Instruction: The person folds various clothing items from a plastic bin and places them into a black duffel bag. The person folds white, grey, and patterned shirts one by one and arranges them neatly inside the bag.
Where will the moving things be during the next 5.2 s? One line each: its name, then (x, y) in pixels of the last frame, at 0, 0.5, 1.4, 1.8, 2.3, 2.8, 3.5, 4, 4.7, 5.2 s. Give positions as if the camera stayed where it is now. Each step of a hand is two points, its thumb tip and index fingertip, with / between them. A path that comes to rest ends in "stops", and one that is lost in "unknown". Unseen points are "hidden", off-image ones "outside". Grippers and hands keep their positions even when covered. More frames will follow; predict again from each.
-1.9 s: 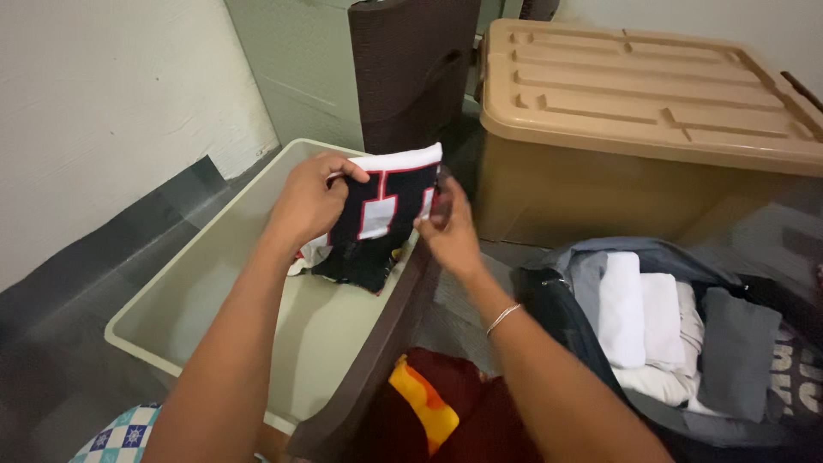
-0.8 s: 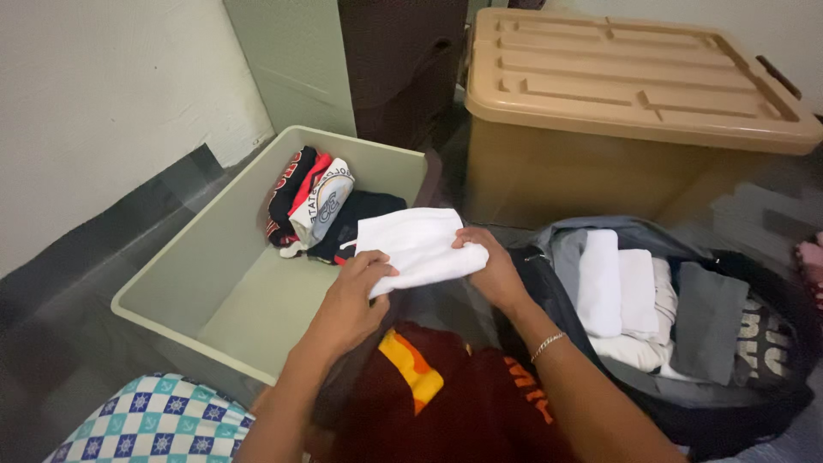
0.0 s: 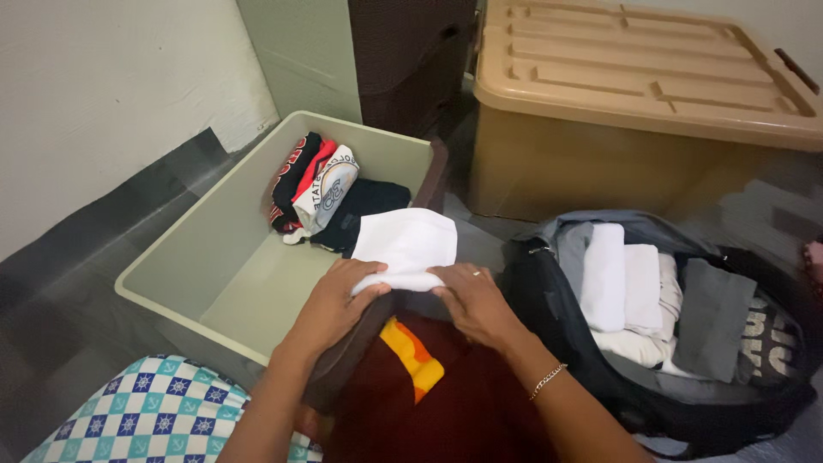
black and white shirt with red trim: (405, 250) (407, 249) (407, 242) (404, 244) (404, 241) (403, 234) (403, 231) (405, 232) (376, 203) (335, 180)
left hand: (384, 288)/(383, 271) (390, 265)/(378, 257) (392, 276)/(383, 246) (393, 274)/(389, 251) (389, 259)/(384, 256) (386, 255)/(385, 223) (414, 270)/(399, 211) (408, 253)/(411, 218) (387, 196)/(358, 195) (326, 171)/(310, 176)
right hand: (436, 292)/(430, 273) (436, 282)/(434, 263) (418, 275)/(402, 257) (413, 269)/(402, 250) (415, 272)/(417, 235) (415, 251)/(416, 231) (413, 239)/(416, 232) (413, 235)/(423, 216) (396, 240)/(404, 217) (344, 248)/(364, 185)

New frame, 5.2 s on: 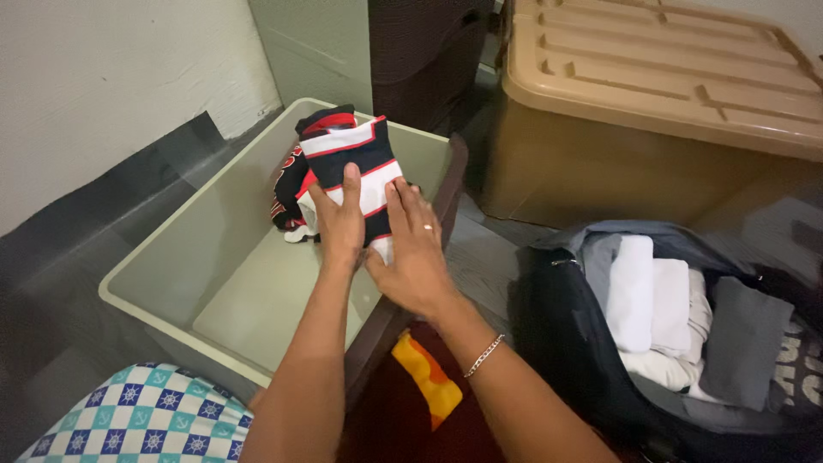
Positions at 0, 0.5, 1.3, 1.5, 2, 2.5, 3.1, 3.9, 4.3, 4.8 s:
black and white shirt with red trim: (360, 180) (358, 177) (361, 181) (361, 179) (366, 178) (365, 196) (356, 193) (368, 198) (392, 202) (451, 212)
left hand: (352, 170)/(329, 172) (348, 171)/(349, 163) (331, 173)/(355, 159) (325, 174)/(354, 155) (347, 174)/(370, 161) (357, 175)/(371, 175) (354, 186)/(371, 179) (374, 178)/(376, 175) (379, 172)/(371, 160) (473, 207)/(452, 189)
right hand: (369, 255)/(394, 188) (373, 255)/(397, 184) (379, 247)/(404, 184) (380, 246)/(397, 195) (396, 238)/(410, 201) (404, 245)/(398, 194) (387, 255)/(402, 178) (414, 249)/(422, 218) (424, 265)/(441, 227) (521, 248)/(467, 261)

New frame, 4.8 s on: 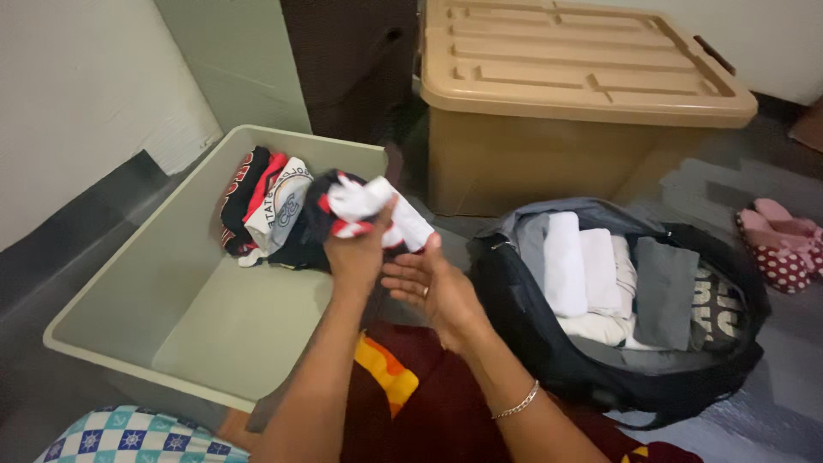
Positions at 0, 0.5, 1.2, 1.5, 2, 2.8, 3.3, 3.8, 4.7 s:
black and white shirt with red trim: (373, 216) (482, 261) (600, 253) (650, 298) (655, 313) (644, 309) (668, 278) (671, 276) (674, 271)
left hand: (392, 209)/(372, 195) (495, 281)/(498, 249) (559, 324)/(590, 249) (613, 329)/(640, 271) (644, 317)/(616, 285) (661, 287)/(648, 271) (694, 254)/(671, 232) (696, 240)/(673, 229) (677, 235)/(653, 228)
right hand: (437, 240)/(397, 260) (519, 227)/(473, 246) (609, 252)/(585, 243) (651, 297)/(629, 294) (662, 315)/(651, 299) (661, 314)/(644, 292) (681, 312)/(684, 285) (670, 315)/(689, 292) (709, 307)/(729, 285)

